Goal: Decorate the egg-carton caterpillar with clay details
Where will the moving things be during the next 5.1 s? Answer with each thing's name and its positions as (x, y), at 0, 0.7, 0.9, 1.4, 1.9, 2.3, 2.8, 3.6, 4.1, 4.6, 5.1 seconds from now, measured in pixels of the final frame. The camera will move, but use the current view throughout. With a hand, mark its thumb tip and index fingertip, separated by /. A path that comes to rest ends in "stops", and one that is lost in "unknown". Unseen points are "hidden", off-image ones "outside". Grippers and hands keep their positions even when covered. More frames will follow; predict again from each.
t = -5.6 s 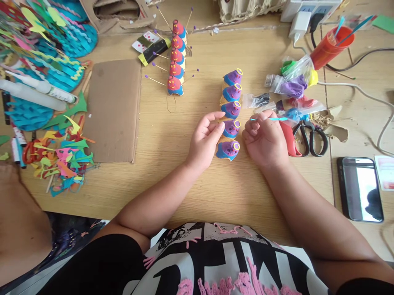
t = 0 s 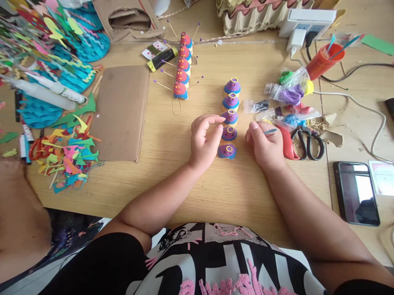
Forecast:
thin blue sculpting tool: (265, 134) (263, 135) (258, 131) (262, 132) (265, 130) (269, 130) (266, 131) (260, 132) (256, 136) stops
left hand: (222, 124)/(223, 122) (222, 124)/(223, 122) (222, 124)/(223, 122) (221, 125)/(223, 122) (220, 126)/(223, 122) (220, 126)/(223, 123) (220, 126)/(223, 122) (232, 131)/(233, 125) (239, 136)/(237, 133) (234, 132)/(236, 128) (237, 134)/(238, 130)
right hand: (250, 121)/(248, 141) (247, 123)/(248, 140) (244, 126)/(245, 132) (242, 125)/(239, 131) (243, 126)/(247, 129) (257, 117)/(254, 135) (248, 121)/(244, 129) (244, 125)/(244, 134) (240, 129)/(244, 141) (239, 131)/(241, 135) (241, 127)/(240, 138)

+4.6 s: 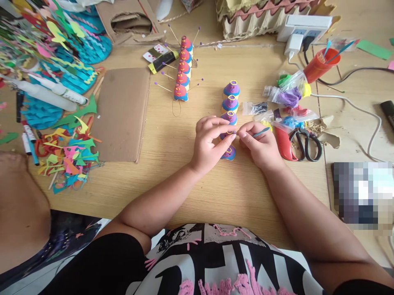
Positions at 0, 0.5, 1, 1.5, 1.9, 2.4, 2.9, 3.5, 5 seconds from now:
thin blue sculpting tool: (256, 134) (256, 135) (256, 137) (265, 129) (266, 129) (273, 127) (266, 128) (259, 132) (261, 130)
left hand: (233, 133)/(235, 130) (236, 135)/(237, 131) (236, 137)/(235, 136) (227, 127)/(227, 127) (224, 123)/(224, 125) (226, 125)/(223, 126) (225, 125)/(227, 126) (228, 126)/(224, 128) (224, 126)/(225, 126)
right hand: (238, 132)/(240, 136) (240, 129)/(239, 139) (237, 132)/(239, 143) (251, 119)/(249, 131) (259, 117)/(254, 135) (271, 112)/(259, 127) (263, 111)/(258, 123) (249, 121)/(246, 127) (253, 119)/(249, 126)

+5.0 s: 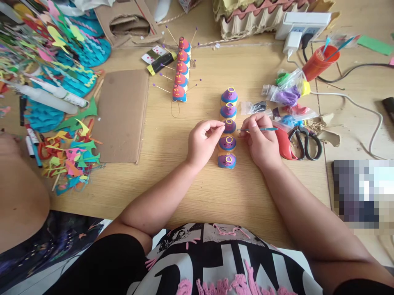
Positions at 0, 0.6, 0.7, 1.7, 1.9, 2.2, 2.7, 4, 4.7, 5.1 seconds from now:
right hand: (251, 118)/(247, 125) (251, 117)/(247, 123) (251, 117)/(247, 123) (252, 115)/(248, 122) (254, 115)/(249, 122) (254, 114)/(248, 122) (253, 113)/(249, 121) (248, 118)/(244, 130) (238, 124)/(241, 129) (248, 119)/(248, 131)

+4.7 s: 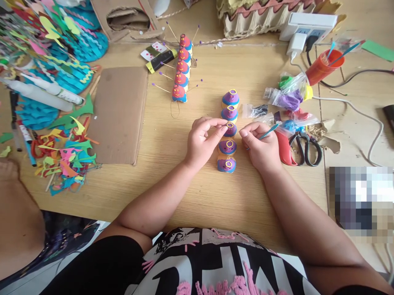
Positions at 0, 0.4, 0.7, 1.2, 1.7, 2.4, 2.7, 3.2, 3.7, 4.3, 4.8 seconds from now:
left hand: (228, 126)/(226, 124) (228, 127)/(226, 124) (225, 125)/(224, 122) (217, 128)/(221, 119) (220, 128)/(221, 119) (224, 125)/(228, 120) (221, 123)/(226, 119) (223, 125)/(226, 119) stops
right hand: (239, 130)/(242, 134) (250, 124)/(249, 136) (247, 123)/(243, 131) (254, 124)/(247, 136) (248, 126)/(244, 136) (264, 120)/(253, 129) (256, 121)/(249, 130) (255, 123)/(256, 134) (259, 120)/(250, 138) (256, 121)/(248, 133) (251, 123)/(249, 134)

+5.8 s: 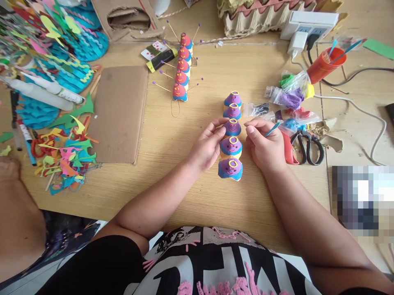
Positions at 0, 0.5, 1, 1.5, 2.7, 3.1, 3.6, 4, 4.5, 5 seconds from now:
thin blue sculpting tool: (267, 134) (265, 136) (261, 136) (267, 131) (263, 132) (262, 132) (262, 130) stops
right hand: (246, 125)/(247, 127) (238, 129)/(238, 128) (236, 129)/(238, 128) (302, 106)/(261, 125) (247, 126)/(251, 130) stops

